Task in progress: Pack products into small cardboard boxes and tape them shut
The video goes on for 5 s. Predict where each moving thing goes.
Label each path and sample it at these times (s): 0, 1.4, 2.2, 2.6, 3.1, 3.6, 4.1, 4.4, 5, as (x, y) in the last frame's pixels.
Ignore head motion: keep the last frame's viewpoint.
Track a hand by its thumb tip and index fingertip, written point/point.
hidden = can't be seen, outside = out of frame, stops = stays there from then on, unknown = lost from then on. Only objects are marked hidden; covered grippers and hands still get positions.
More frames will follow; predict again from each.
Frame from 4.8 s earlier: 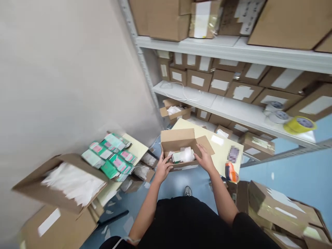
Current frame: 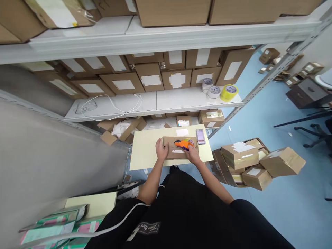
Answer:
orange and blue tape dispenser: (184, 145) (190, 146) (185, 146) (186, 146) (185, 146) (186, 146) (195, 146) (213, 148) (208, 147)
left hand: (168, 142)/(163, 137) (158, 143)/(159, 144) (164, 147)/(165, 148) (165, 146)/(164, 145) (167, 148)/(163, 137) (168, 156)/(168, 137) (167, 156)/(169, 138) (169, 155)/(169, 137) (171, 144)/(169, 137)
right hand: (184, 150)/(186, 147) (189, 147)/(193, 147) (185, 147)/(190, 146) (185, 144)/(189, 145) (185, 144)/(189, 145) (183, 146)/(189, 145) (194, 145)/(200, 145) (212, 146)/(219, 148) (207, 147)/(213, 148)

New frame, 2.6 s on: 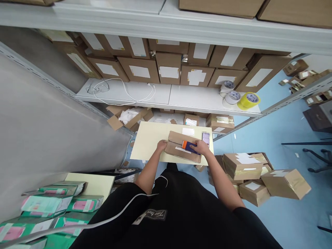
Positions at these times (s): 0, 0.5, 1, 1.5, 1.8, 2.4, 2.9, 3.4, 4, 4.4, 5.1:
small cardboard box: (183, 147) (183, 146) (184, 147) (184, 147) (184, 146) (184, 145) (175, 141) (159, 139) (190, 147) (191, 147) (172, 140)
orange and blue tape dispenser: (190, 147) (190, 147) (190, 147) (200, 149) (218, 155) (212, 153) (197, 144) (161, 136) (194, 145) (187, 142) (173, 137)
left hand: (169, 142)/(167, 141) (171, 145)/(169, 133) (170, 154)/(174, 134) (170, 153)/(175, 135) (171, 152)/(174, 134) (176, 142)/(175, 134) (161, 137)/(161, 131) (152, 132)/(153, 133) (184, 138)/(184, 140) (184, 139)/(183, 142) (159, 128)/(159, 129)
right hand: (190, 146)/(194, 147) (190, 146)/(194, 146) (188, 147)/(194, 147) (200, 148)/(206, 150) (218, 153)/(224, 156) (211, 152)/(217, 155) (198, 142)/(204, 146) (161, 134)/(167, 135) (192, 144)/(198, 145) unknown

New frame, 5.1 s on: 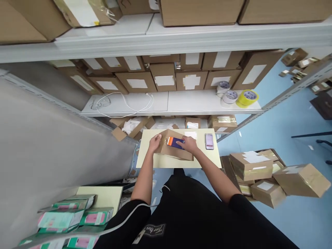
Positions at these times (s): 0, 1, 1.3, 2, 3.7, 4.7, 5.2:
small cardboard box: (174, 145) (189, 149) (181, 146) (172, 142) (186, 142) (181, 153) (167, 138)
orange and blue tape dispenser: (175, 142) (222, 157) (205, 149) (171, 138) (211, 159) (209, 158) (209, 158)
left hand: (161, 135)/(161, 135) (175, 140)/(174, 139) (167, 138)/(166, 139) (166, 136)/(166, 140) (177, 137)/(176, 140) (172, 151)/(172, 149) (162, 155)/(155, 143)
right hand: (177, 141)/(182, 142) (220, 154)/(224, 157) (206, 147)/(211, 150) (171, 137)/(177, 135) (207, 154)/(207, 152) (190, 152)/(190, 153) (178, 148)/(182, 144)

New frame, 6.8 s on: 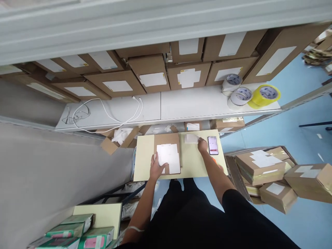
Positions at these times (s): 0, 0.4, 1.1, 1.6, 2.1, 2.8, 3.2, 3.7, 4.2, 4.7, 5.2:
white adhesive label: (192, 139) (198, 145) (218, 146) (193, 152) (169, 146) (179, 159) (165, 157) (114, 153) (76, 177) (126, 153) (156, 147)
white label backing paper: hidden hidden hidden hidden hidden hidden hidden (148, 149) (111, 140) hidden hidden
left hand: (166, 163)/(156, 153) (189, 147)/(192, 140) (200, 146)/(197, 144) (191, 158)/(189, 156) (174, 155)/(172, 150) (183, 160)/(183, 156) (165, 157)/(168, 160) (97, 160)/(107, 162) (71, 180)/(83, 177) (133, 172)/(132, 163) (154, 154)/(151, 155)
right hand: (199, 141)/(198, 140) (207, 147)/(206, 149) (224, 151)/(224, 150) (198, 152)/(198, 149) (183, 159)/(183, 158) (184, 161)/(184, 160) (168, 158)/(171, 158) (152, 151)/(158, 149) (104, 141)/(110, 139) (128, 160)/(133, 157) (159, 151)/(162, 152)

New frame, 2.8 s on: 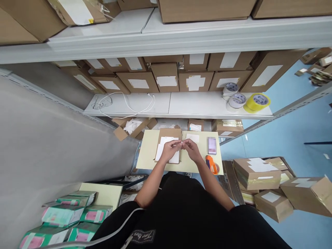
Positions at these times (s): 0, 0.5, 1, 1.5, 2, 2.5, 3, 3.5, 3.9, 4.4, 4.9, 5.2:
small cardboard box: (169, 145) (169, 145) (169, 145) (169, 145) (169, 145) (169, 145) (169, 145) (169, 145) (169, 145) (155, 143) (179, 142) (202, 154)
white adhesive label: (179, 143) (167, 140) (124, 134) (90, 150) (133, 136) (159, 136) (163, 134) (162, 135) (160, 135) (138, 141) hidden hidden
white label backing paper: hidden hidden (154, 136) (125, 126) hidden hidden hidden hidden hidden hidden hidden hidden
left hand: (182, 144)/(182, 142) (167, 139)/(169, 144) (113, 137)/(120, 141) (91, 150)/(99, 150) (139, 152)/(139, 146) (157, 142)/(155, 142) (159, 140)/(157, 139) (160, 140)/(157, 138) (161, 142)/(163, 137) (147, 150)/(144, 141) (158, 154)/(161, 137) (178, 168)/(184, 150)
right hand: (183, 144)/(183, 145) (170, 140)/(172, 142) (157, 137)/(162, 137) (119, 125)/(124, 125) (137, 141)/(140, 141) (163, 140)/(165, 141) (166, 140)/(169, 136) (165, 140)/(170, 137) (171, 145)/(174, 141) (154, 152)/(158, 152) (169, 160)/(172, 156) (192, 181)/(197, 174)

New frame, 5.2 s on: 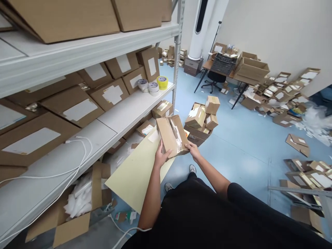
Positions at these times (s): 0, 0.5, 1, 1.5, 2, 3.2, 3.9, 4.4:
small cardboard box: (173, 136) (207, 133) (218, 135) stops
orange and blue tape dispenser: (182, 134) (182, 134) (182, 134) (182, 134) (182, 134) (180, 131) (176, 129) (160, 138)
left hand: (172, 149)/(162, 139) (215, 133)/(209, 124) (233, 120)/(228, 114) (213, 120)/(208, 115) (182, 137)/(177, 134) (176, 142)/(173, 142) (174, 122)/(171, 122) (150, 133)/(154, 134)
right hand: (185, 144)/(183, 140) (226, 135)/(222, 134) (247, 128)/(248, 129) (229, 116)/(226, 115) (192, 121)/(188, 119) (180, 132)/(181, 132) (182, 133)/(177, 129) (164, 142)/(161, 140)

